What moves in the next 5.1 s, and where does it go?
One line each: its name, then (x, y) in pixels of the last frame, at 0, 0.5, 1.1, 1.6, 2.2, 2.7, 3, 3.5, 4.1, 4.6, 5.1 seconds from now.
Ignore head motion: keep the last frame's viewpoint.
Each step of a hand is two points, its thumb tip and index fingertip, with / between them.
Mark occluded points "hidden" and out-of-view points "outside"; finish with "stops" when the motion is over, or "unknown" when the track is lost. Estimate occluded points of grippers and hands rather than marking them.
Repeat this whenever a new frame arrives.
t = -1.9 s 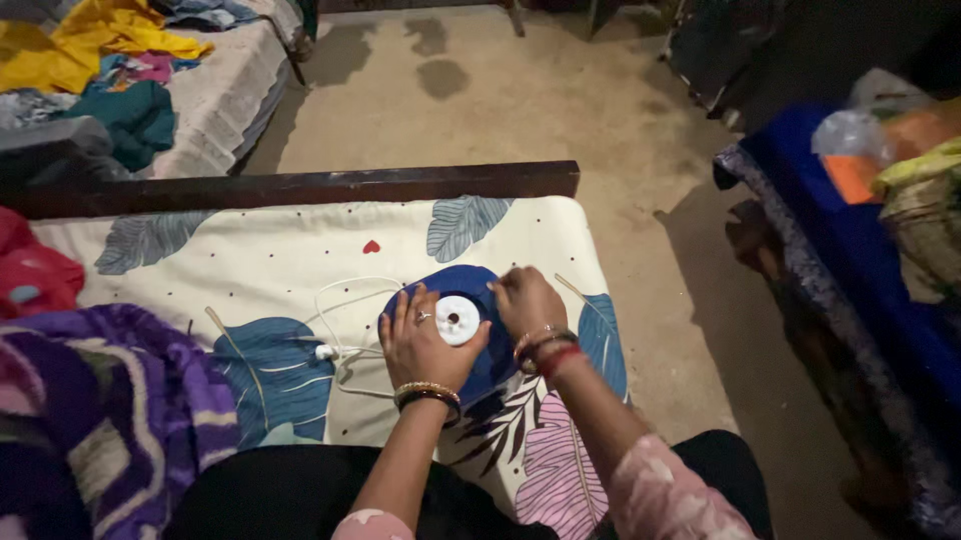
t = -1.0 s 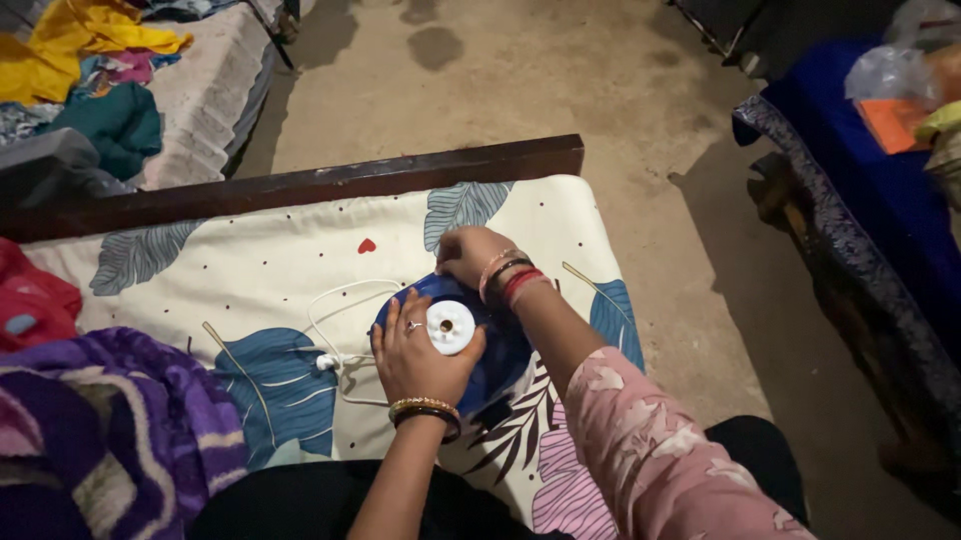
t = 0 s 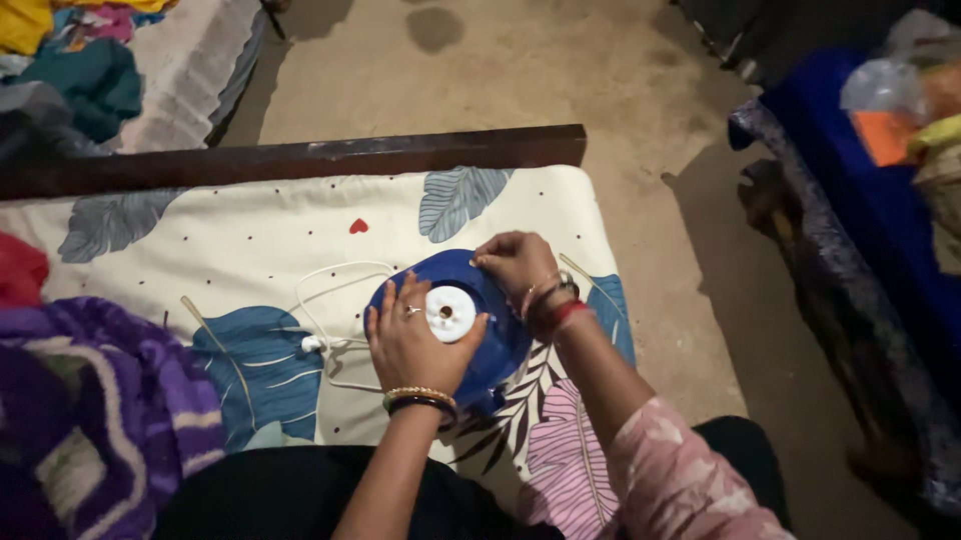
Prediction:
small beige cleaning cloth: (475, 262) (460, 257) (506, 303) (510, 316) (515, 333) (491, 288) (470, 247) (485, 269) hidden hidden hidden
left hand: (481, 318)/(427, 285) (482, 322)/(426, 287) (482, 323)/(423, 288) (482, 319)/(427, 285) (483, 318)/(425, 284) (478, 317)/(429, 279) (478, 322)/(432, 277) (475, 320)/(434, 277) (476, 309)/(431, 275) (471, 312)/(435, 280) (462, 306)/(432, 279)
right hand: (480, 261)/(480, 259) (466, 255)/(464, 252) (512, 305)/(518, 300) (451, 253)/(453, 250) (512, 348)/(517, 347) (496, 308)/(496, 278) (481, 272)/(471, 246) (488, 304)/(489, 286) (476, 276)/(488, 272) (476, 264)/(489, 264) (469, 265)/(479, 264)

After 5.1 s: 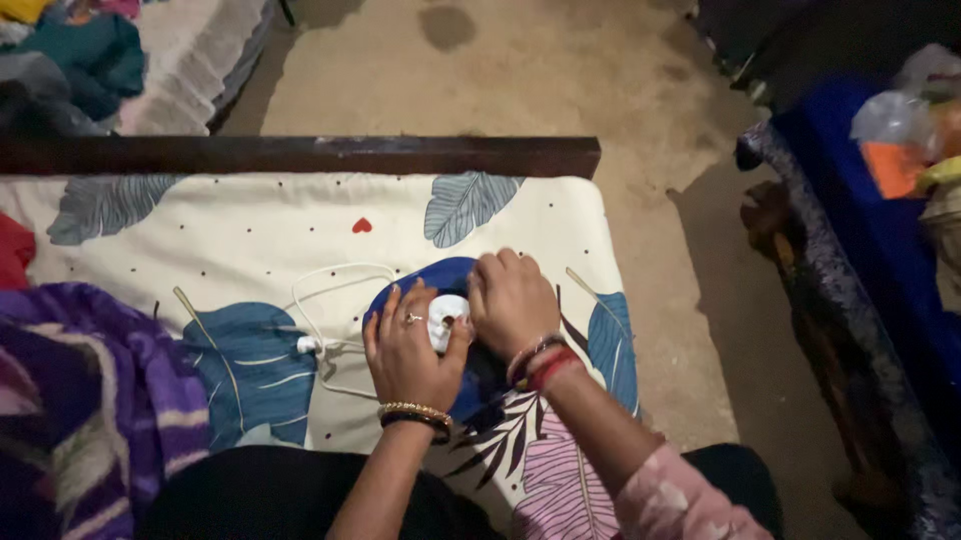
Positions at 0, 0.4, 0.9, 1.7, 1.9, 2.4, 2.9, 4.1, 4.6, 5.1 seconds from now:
small beige cleaning cloth: hidden hidden (489, 302) (464, 281) (470, 285) (469, 272) (463, 270) (431, 271) (483, 305) (439, 254)
left hand: (462, 321)/(433, 290) (470, 318)/(433, 288) (463, 323)/(432, 294) (461, 319)/(432, 291) (462, 321)/(433, 293) (460, 312)/(428, 288) (459, 310)/(427, 283) (456, 323)/(423, 288) (469, 307)/(440, 272) (456, 300)/(434, 266)
right hand: (472, 278)/(482, 278) (439, 249)/(452, 250) (476, 339)/(494, 296) (472, 300)/(463, 277) (473, 308)/(471, 280) (475, 300)/(472, 273) (476, 296)/(469, 268) (448, 275)/(440, 260) (487, 329)/(496, 297) (448, 257)/(444, 241)

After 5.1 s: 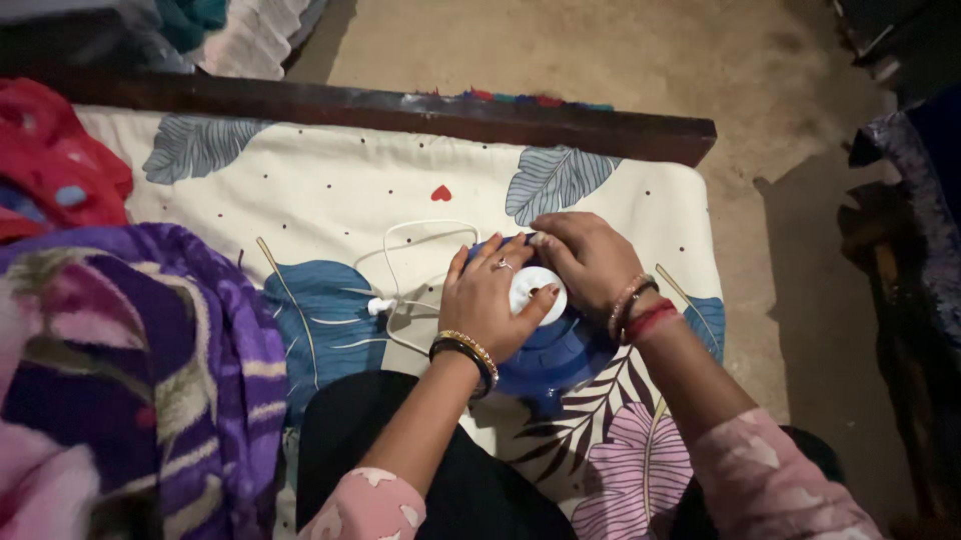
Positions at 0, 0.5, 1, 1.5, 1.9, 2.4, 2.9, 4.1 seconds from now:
small beige cleaning cloth: (536, 240) (575, 307) (574, 251) (574, 264) (580, 284) (565, 259) (585, 303) (562, 242)
left hand: (553, 291)/(528, 251) (546, 291)/(526, 255) (534, 285)/(525, 256) (546, 280)/(525, 249) stops
right hand: (547, 245)/(541, 226) (572, 332)/(592, 288) (570, 266)/(590, 232) (573, 274)/(583, 254) (576, 311)/(595, 271) (567, 264)/(565, 245) (585, 335)/(598, 290) (568, 253)/(569, 227)

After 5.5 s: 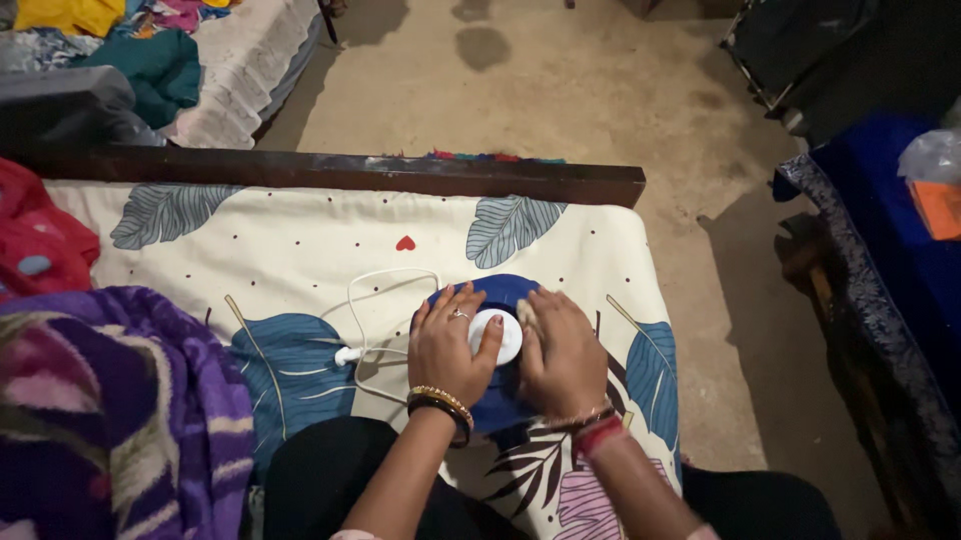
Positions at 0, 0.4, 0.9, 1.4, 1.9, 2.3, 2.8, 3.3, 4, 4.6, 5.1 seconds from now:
small beige cleaning cloth: (526, 312) (523, 301) (515, 302) (540, 336) (543, 321) (546, 310) (470, 286) (507, 276) (488, 272) (534, 286) (531, 285)
left hand: (496, 319)/(481, 295) (489, 317)/(479, 296) (493, 315)/(479, 292) (489, 316)/(478, 296) (483, 312)/(446, 276) (484, 311)/(461, 291) (487, 316)/(451, 282) (487, 312)/(453, 282) (490, 304)/(460, 281) (490, 308)/(464, 289) (485, 304)/(455, 281)
right hand: (530, 328)/(533, 293) (524, 317)/(531, 287) (515, 307)/(515, 283) (544, 355)/(547, 321) (468, 303)/(458, 288) (561, 326)/(558, 314) (494, 287)/(474, 278) (525, 286)/(519, 278) (514, 280)/(499, 274) (551, 308)/(539, 297) (547, 304)/(536, 291)

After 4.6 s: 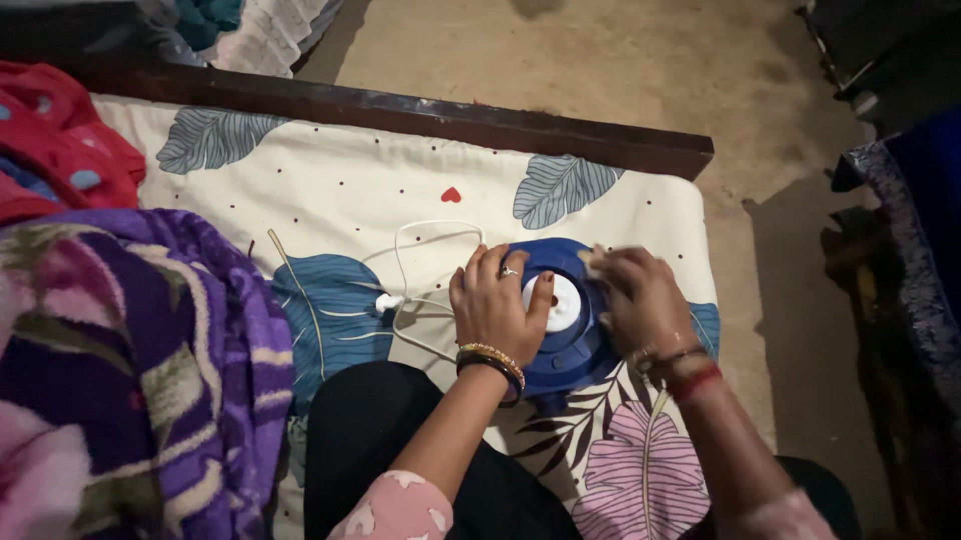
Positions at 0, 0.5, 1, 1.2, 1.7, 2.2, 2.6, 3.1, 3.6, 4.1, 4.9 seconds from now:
small beige cleaning cloth: (592, 260) (588, 258) (592, 370) (548, 383) (536, 393) (503, 377) (476, 364) (477, 317) hidden hidden hidden
left hand: (547, 277)/(519, 255) (543, 272)/(511, 245) (547, 273)/(516, 248) (547, 273)/(517, 246) (512, 247)/(512, 237) (455, 221)/(493, 234) (403, 256)/(473, 241) (398, 273)/(468, 258) (401, 273)/(478, 261) (406, 281)/(480, 266) (497, 320)/(475, 270)
right hand: (606, 284)/(595, 271) (601, 279)/(591, 265) (587, 402)/(579, 378) (546, 416)/(535, 385) (541, 432)/(524, 396) (454, 354)/(450, 341) (476, 390)/(472, 361) (471, 361)/(462, 319) (469, 283)/(472, 266) (477, 330)/(473, 312) (520, 260)/(506, 258)

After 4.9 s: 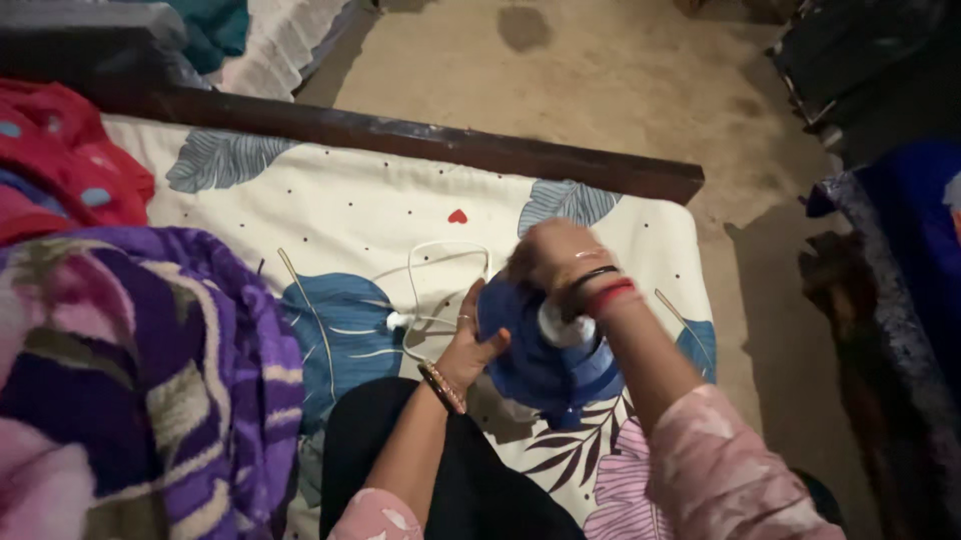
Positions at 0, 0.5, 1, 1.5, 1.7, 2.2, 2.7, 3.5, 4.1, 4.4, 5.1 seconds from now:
small beige cleaning cloth: hidden (587, 270) (598, 276) (618, 308) (608, 296) (593, 283) (578, 275) (557, 263) (598, 291) (565, 263) (573, 256)
left hand: (507, 333)/(482, 284) (510, 329)/(481, 283) (600, 370)/(571, 282) (596, 340)/(564, 279) (592, 338)/(561, 278) (591, 341)/(558, 286) (593, 344)/(550, 289) (590, 340)/(551, 286) (580, 337)/(544, 284) stops
right hand: (533, 273)/(518, 271) (590, 274)/(589, 272) (603, 282)/(600, 275) (628, 317)/(619, 307) (619, 306)/(609, 295) (605, 305)/(589, 289) (538, 269)/(523, 266) (564, 266)/(556, 259) (607, 304)/(600, 296) (575, 267)/(565, 261) (582, 263)/(570, 254)

